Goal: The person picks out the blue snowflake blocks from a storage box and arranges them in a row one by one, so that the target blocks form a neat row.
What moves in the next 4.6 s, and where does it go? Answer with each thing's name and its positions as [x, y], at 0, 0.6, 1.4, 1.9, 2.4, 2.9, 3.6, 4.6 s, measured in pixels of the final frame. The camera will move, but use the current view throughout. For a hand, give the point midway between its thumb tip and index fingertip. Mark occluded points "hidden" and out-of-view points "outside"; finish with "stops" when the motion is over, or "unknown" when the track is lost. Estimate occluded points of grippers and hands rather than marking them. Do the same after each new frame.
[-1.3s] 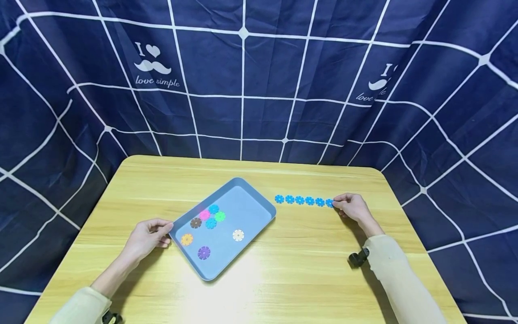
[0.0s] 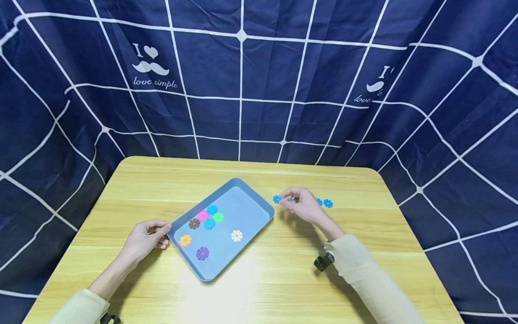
right hand: [288, 201] [258, 206] [227, 218] [218, 223] [214, 223] [213, 225] [211, 229] [219, 225]

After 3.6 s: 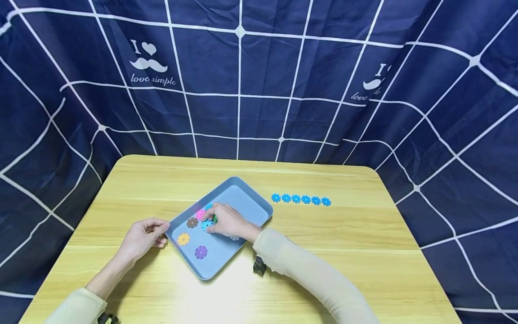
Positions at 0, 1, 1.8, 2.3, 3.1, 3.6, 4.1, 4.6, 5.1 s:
blue snowflake block: [206, 225] [211, 223] [227, 222] [240, 220] [266, 213] [283, 210] [304, 208] [321, 204] [328, 202]
right hand: [209, 228] [218, 224] [234, 222] [248, 220] [276, 214] [294, 211] [315, 207] [331, 204] [338, 201]

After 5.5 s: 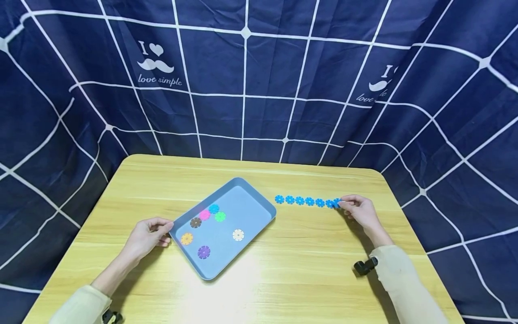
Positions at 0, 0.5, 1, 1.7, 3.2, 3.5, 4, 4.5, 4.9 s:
right hand: [349, 202] [352, 202] [352, 204] [352, 204] [306, 196] [289, 197] [261, 199] [243, 201] [233, 204]

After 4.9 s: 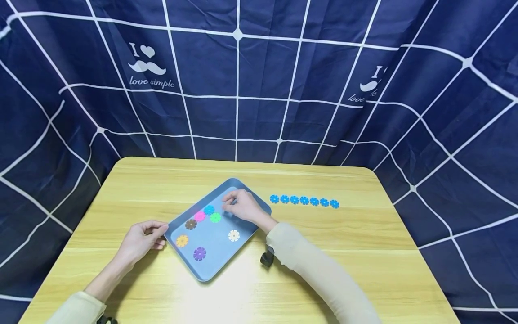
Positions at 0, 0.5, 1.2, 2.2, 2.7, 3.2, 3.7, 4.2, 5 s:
blue snowflake block: [209, 210] [209, 210] [209, 210] [210, 211] [216, 212] [221, 212] [233, 213] [247, 213] [276, 207]
right hand: [228, 206] [219, 209] [216, 210] [219, 212] [225, 212] [230, 211] [242, 213] [256, 214] [288, 208]

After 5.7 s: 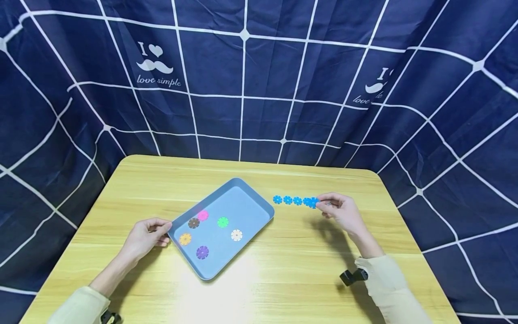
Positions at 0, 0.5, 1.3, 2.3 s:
blue snowflake block: [313, 202] [338, 203] [350, 207] [349, 207]
right hand: [325, 204] [349, 203] [360, 206] [361, 208]

